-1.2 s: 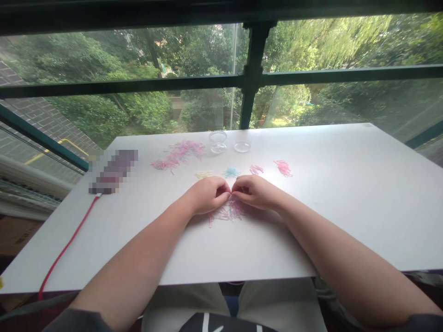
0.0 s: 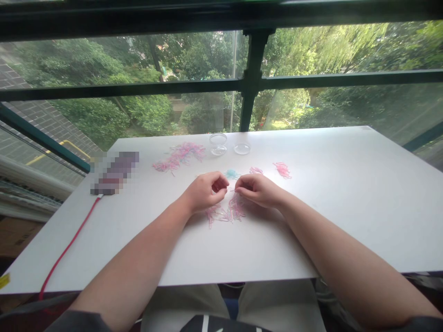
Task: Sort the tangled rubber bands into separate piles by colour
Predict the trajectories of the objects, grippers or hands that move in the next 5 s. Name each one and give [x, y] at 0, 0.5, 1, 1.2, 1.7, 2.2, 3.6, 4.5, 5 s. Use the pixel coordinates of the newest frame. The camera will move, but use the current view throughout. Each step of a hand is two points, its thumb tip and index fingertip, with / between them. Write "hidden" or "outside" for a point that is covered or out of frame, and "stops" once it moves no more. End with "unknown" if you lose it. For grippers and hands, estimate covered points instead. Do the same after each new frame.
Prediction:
light purple rubber band: [231, 191] [232, 191] [233, 192] [232, 190] [233, 189] [255, 167] hidden hidden hidden
pink rubber band: hidden hidden hidden hidden hidden hidden [247, 198] [242, 193] [232, 193]
left hand: [225, 192]/[227, 189] [227, 193]/[227, 188] [231, 196]/[230, 191] [231, 195]/[231, 191] [232, 194]/[230, 190] [230, 193]/[228, 190] [202, 200]/[211, 200] [224, 196]/[225, 197] [232, 194]/[227, 192]
right hand: [238, 192]/[239, 194] [240, 195]/[238, 196] [237, 191]/[236, 194] [236, 190]/[235, 192] [234, 189]/[234, 191] [258, 165]/[256, 166] [254, 200]/[252, 196] [249, 195]/[246, 196] [241, 196]/[235, 192]

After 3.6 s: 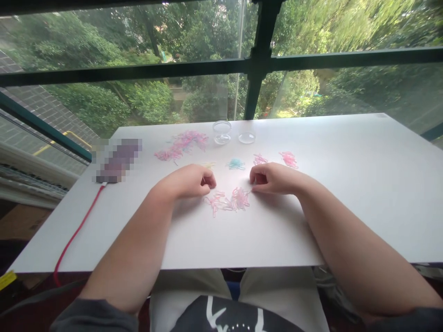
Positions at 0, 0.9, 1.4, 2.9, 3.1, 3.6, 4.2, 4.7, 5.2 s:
pink rubber band: [251, 188] [246, 183] [236, 182] [236, 176] [236, 175] [265, 151] [305, 138] hidden hidden
left hand: [205, 189]/[214, 189] [227, 185]/[228, 187] [236, 183]/[230, 181] [234, 179]/[233, 178] [233, 177]/[233, 177] [229, 172]/[228, 177] [228, 176]/[227, 182] [218, 183]/[220, 184] [215, 200]/[221, 196]
right hand: [257, 189]/[256, 186] [252, 184]/[249, 186] [244, 185]/[238, 181] [241, 177]/[240, 181] [243, 175]/[240, 179] [270, 153]/[265, 156] [314, 138]/[302, 139] [248, 197]/[242, 184] [244, 196]/[241, 194]

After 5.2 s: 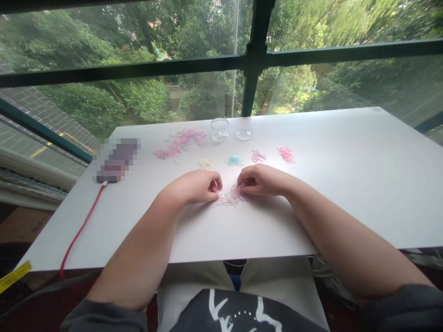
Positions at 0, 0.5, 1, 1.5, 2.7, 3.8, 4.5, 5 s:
light blue rubber bands: hidden hidden [237, 183] [239, 186] [228, 176] [233, 181] [234, 177] [228, 172]
left hand: [215, 197]/[221, 192] [233, 200]/[231, 195] [234, 186]/[235, 184] [237, 187]/[239, 189] [226, 178]/[224, 178] [232, 185]/[230, 186] [235, 184]/[232, 181] [227, 175]/[220, 173]
right hand: [243, 192]/[240, 190] [247, 186]/[240, 188] [246, 187]/[241, 188] [242, 189]/[243, 190] [238, 201]/[237, 198] [235, 185]/[238, 186] [233, 180]/[238, 182] [242, 190]/[233, 190]

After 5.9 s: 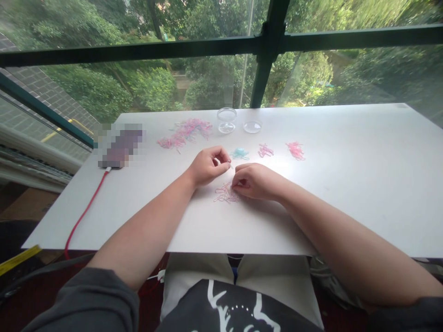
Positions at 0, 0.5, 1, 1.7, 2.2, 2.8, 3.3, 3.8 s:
light blue rubber bands: [230, 164] [231, 168] [234, 174] [240, 169] [236, 171] [236, 167] stops
left hand: [230, 167]/[227, 165] [230, 171]/[229, 169] [232, 175]/[231, 174] [240, 175]/[239, 173] [238, 174]/[235, 172] [237, 170]/[234, 166] [237, 169]/[237, 167] [237, 169]/[238, 168]
right hand: [239, 189]/[235, 191] [246, 183]/[242, 185] [246, 181]/[243, 181] [245, 172]/[244, 173] [250, 175]/[245, 177] [255, 182]/[250, 185] [253, 178]/[249, 178] [251, 180]/[243, 180]

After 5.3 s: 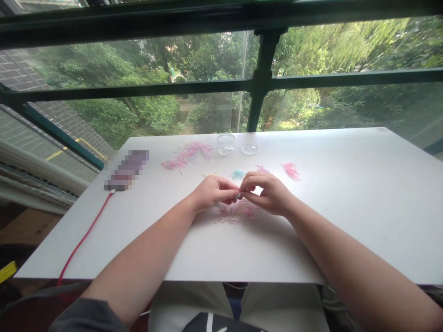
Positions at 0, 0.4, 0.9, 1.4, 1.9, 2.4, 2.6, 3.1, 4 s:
light blue rubber bands: [239, 192] [240, 189] [238, 184] [241, 174] [238, 174] [237, 174] [237, 174] hidden hidden
left hand: [242, 194]/[241, 197] [243, 195]/[243, 191] [241, 189]/[239, 186] [229, 175]/[229, 176] [238, 200]/[241, 198] [233, 193]/[235, 188] [234, 194]/[236, 188] [231, 189]/[233, 185] [228, 200]/[239, 198]
right hand: [245, 194]/[242, 197] [245, 192]/[244, 194] [243, 188]/[241, 189] [245, 173]/[243, 174] [242, 173]/[240, 175] [262, 176]/[252, 175] [257, 180]/[247, 181] [261, 177]/[250, 176] [261, 181]/[249, 180]

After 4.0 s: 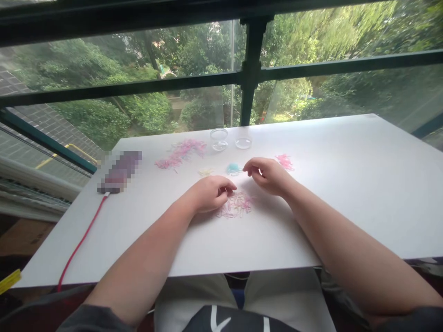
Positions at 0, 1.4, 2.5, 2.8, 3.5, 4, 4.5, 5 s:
pink rubber band: hidden [252, 195] [280, 161] [284, 161] hidden hidden hidden hidden
left hand: [224, 195]/[236, 192] [234, 199]/[237, 200] [231, 197]/[234, 199] [231, 197]/[233, 198] [231, 195]/[231, 197] [231, 196]/[235, 194] [233, 199]/[237, 194] [233, 200]/[236, 198]
right hand: [256, 174]/[244, 174] [260, 199]/[256, 196] [283, 165]/[286, 168] [289, 162]/[289, 163] [278, 153]/[278, 156] [256, 200]/[246, 197] [257, 204]/[245, 201] [254, 202]/[250, 206]

